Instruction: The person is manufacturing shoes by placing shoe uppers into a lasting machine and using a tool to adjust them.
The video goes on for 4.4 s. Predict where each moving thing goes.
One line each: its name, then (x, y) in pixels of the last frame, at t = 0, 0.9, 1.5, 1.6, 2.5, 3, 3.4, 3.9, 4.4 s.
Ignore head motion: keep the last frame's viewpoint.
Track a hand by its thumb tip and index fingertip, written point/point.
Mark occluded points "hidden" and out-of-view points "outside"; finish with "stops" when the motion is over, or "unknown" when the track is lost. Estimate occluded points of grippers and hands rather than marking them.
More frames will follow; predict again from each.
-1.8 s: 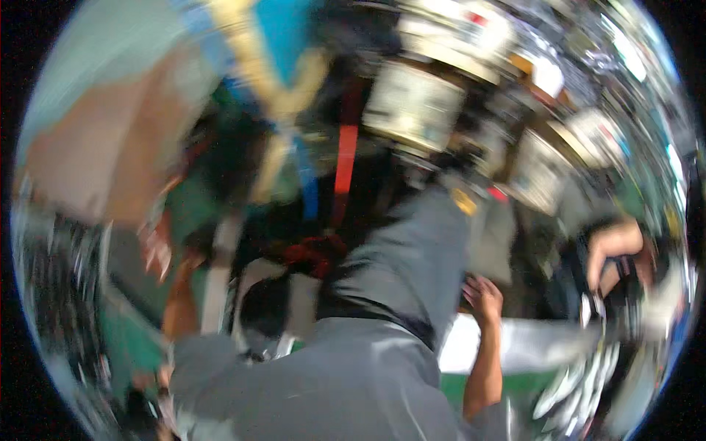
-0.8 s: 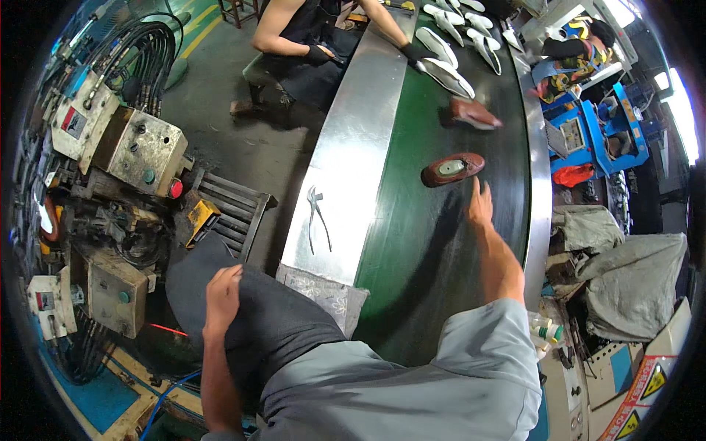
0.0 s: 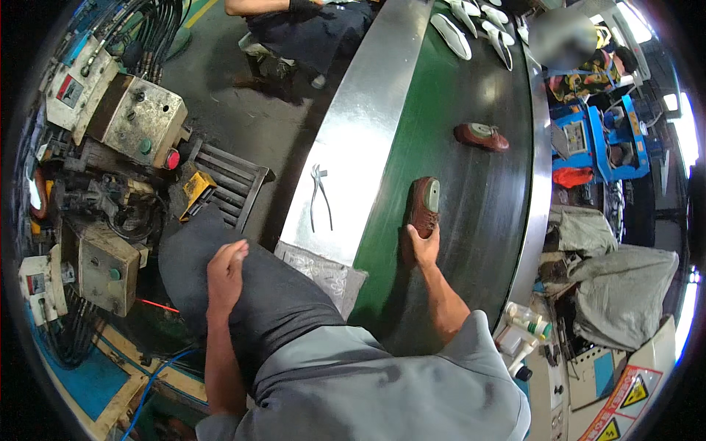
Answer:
brown leather shoe: (37, 194) (37, 194) (37, 194) (37, 194) (37, 194) (37, 194) (37, 194) (56, 241) (105, 335)
brown leather shoe: (425, 208) (195, 314) (173, 321) (175, 325) (180, 302) (187, 280) (176, 279) (59, 209) (57, 212)
left hand: (239, 254)/(243, 244) (169, 284)/(157, 271) (192, 364)/(146, 336) (207, 374)/(150, 339) (151, 288)/(140, 267) (169, 259)/(172, 249) (149, 247)/(159, 247) (59, 250)/(60, 229) (128, 351)/(124, 318)
right hand: (412, 225)/(431, 215) (227, 322)/(223, 281) (225, 302)/(200, 255) (226, 300)/(202, 255) (224, 308)/(202, 255) (254, 292)/(212, 297) (246, 288)/(206, 289) (109, 230)/(75, 222) (89, 231)/(63, 227)

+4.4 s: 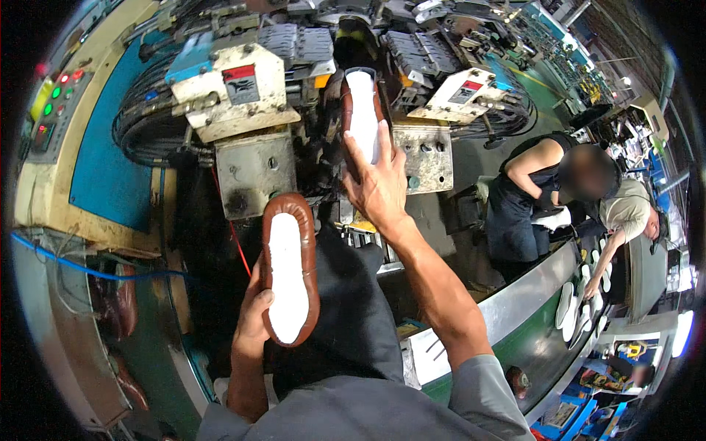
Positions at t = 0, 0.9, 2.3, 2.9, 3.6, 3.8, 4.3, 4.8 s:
brown leather shoe: (289, 270) (325, 235) (353, 323) (352, 324) (342, 329) (298, 334) (160, 371) (144, 395)
brown leather shoe: (362, 119) hidden hidden hidden (371, 85) stops
metal lasting pliers: (437, 346) (437, 346) (451, 332) (418, 310) (383, 297) (381, 315) (358, 313) (350, 303)
left hand: (271, 294)/(274, 250) (314, 257)/(308, 226) (354, 327)/(330, 292) (355, 329)/(331, 295) (338, 327)/(326, 297) (300, 327)/(292, 297) (179, 365)/(159, 348) (163, 327)/(158, 324)
right hand: (353, 174)/(349, 134) (346, 113)/(348, 86) (436, 338)/(446, 341) (411, 317)/(418, 311) (386, 301)/(392, 289) (379, 312)/(383, 299) (375, 314)/(384, 307) (348, 313)/(361, 309)

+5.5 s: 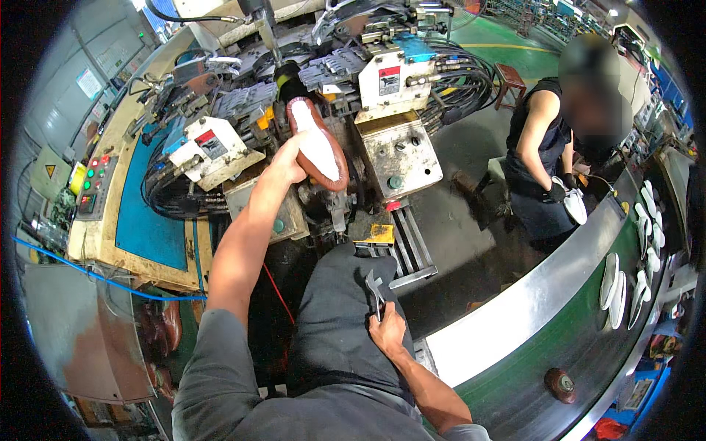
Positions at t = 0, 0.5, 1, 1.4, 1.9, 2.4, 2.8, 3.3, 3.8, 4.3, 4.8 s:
brown leather shoe: (317, 143) (318, 277) (343, 328) (342, 326) (336, 331) (295, 333) (218, 349) (191, 395) (180, 394) stops
brown leather shoe: (560, 385) (560, 385) (560, 385) (560, 385) (560, 385) (560, 385) (560, 385) (560, 385) (560, 385) (560, 385) (544, 390)
metal lasting pliers: (376, 295) (392, 297) (360, 292) (366, 278) (355, 298) (367, 303) (399, 309) (436, 311) (477, 367) (465, 357) (465, 357)
left hand: (306, 125)/(317, 129) (322, 280)/(322, 246) (357, 326)/(347, 301) (357, 338)/(343, 308) (345, 337)/(342, 313) (301, 344)/(332, 329) (242, 353)/(257, 336) (223, 412)/(208, 402) (229, 346)/(226, 337) (360, 304)/(367, 293) (349, 312)/(353, 303)
right hand: (373, 315)/(383, 309) (393, 313)/(401, 310) (381, 311)/(390, 301) (389, 290)/(394, 277) (381, 306)/(385, 295) (379, 309)/(384, 299) (412, 311)/(412, 306) (444, 306)/(445, 308) (474, 357)/(476, 355) (516, 393)/(534, 390) (537, 397)/(552, 389)

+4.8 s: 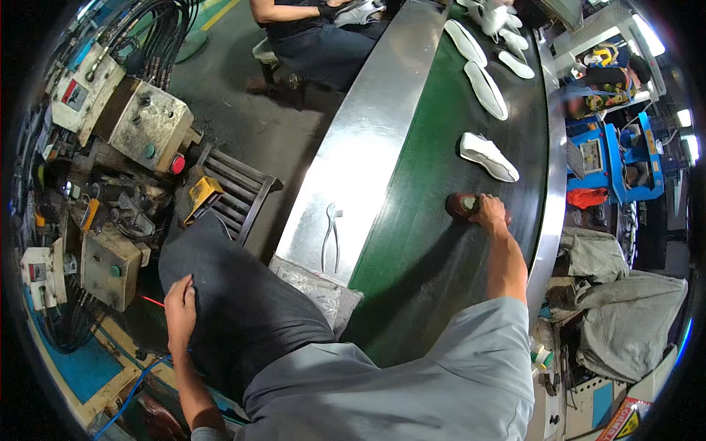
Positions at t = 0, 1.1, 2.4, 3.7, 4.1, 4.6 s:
brown leather shoe: (472, 207) (198, 309) (210, 279) (83, 178) (95, 181) (95, 181)
left hand: (193, 286)/(193, 274) (164, 278)/(156, 261) (184, 258)/(186, 246) (180, 235)/(171, 226) (181, 265)/(174, 257) (182, 258)/(176, 252)
right hand: (477, 216)/(487, 199) (221, 316)/(226, 285) (256, 303)/(217, 304) (97, 216)/(72, 209) (126, 218)/(104, 184) (155, 234)/(150, 222)

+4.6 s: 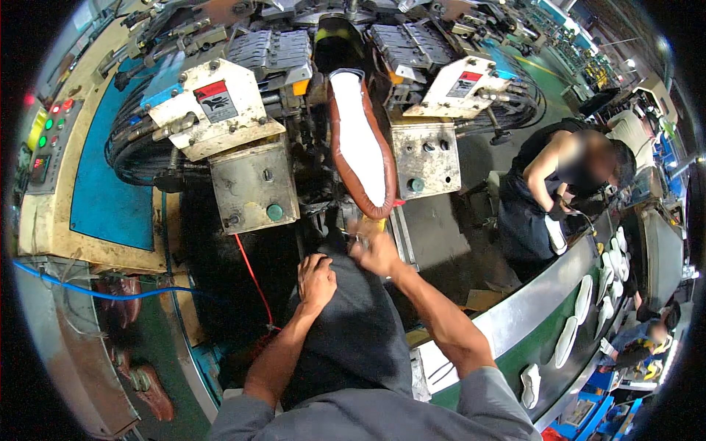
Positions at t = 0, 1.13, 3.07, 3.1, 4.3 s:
brown leather shoe: (361, 143) (335, 53) (367, 90) stops
white shoe: (531, 386) hidden (526, 391) (525, 389) (413, 361)
left hand: (330, 270)/(329, 260) (325, 270)/(326, 260) (262, 272)/(263, 262) (257, 278)/(259, 269) (413, 302)/(424, 289)
right hand: (352, 246)/(353, 229) (329, 93)/(327, 57) (509, 399)/(526, 388) (509, 400)/(525, 388) (405, 364)/(414, 328)

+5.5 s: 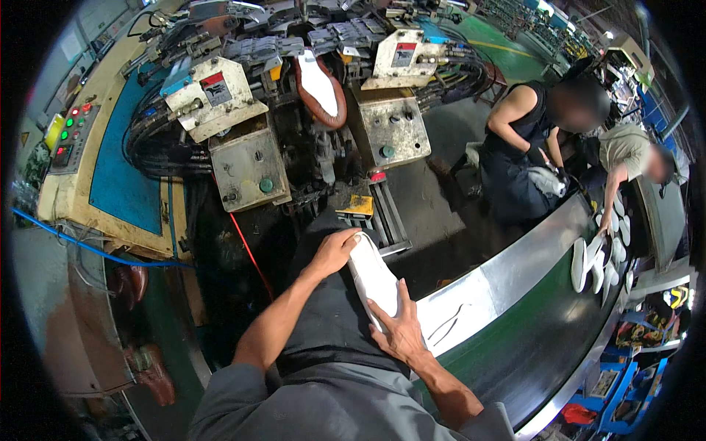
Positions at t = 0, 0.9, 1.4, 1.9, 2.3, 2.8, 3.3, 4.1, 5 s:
brown leather shoe: (320, 90) (273, 178) (267, 262) (290, 239) (297, 214) (312, 232) (339, 280) (344, 286) (329, 288)
white shoe: (375, 281) (334, 91) (319, 102) (309, 74) (306, 73) (306, 75) hidden hidden hidden
metal lasting pliers: (446, 324) (446, 324) (446, 324) (446, 324) (446, 324) (446, 324) (446, 324) (384, 219) (346, 234)
left hand: (353, 236)/(355, 228) (264, 188)/(278, 170) (244, 257)/(276, 248) (271, 239)/(290, 232) (278, 211)/(305, 211) (309, 236)/(299, 213) (339, 285)/(325, 258) (346, 291)/(326, 267) (326, 287)/(333, 276)
right hand: (375, 328)/(369, 302) (342, 141)/(331, 109) (313, 151)/(310, 116) (298, 111)/(296, 78) (294, 105)/(299, 73) (295, 204)/(312, 177) (430, 282)/(443, 274) (383, 243)/(389, 221) (366, 249)/(367, 242)

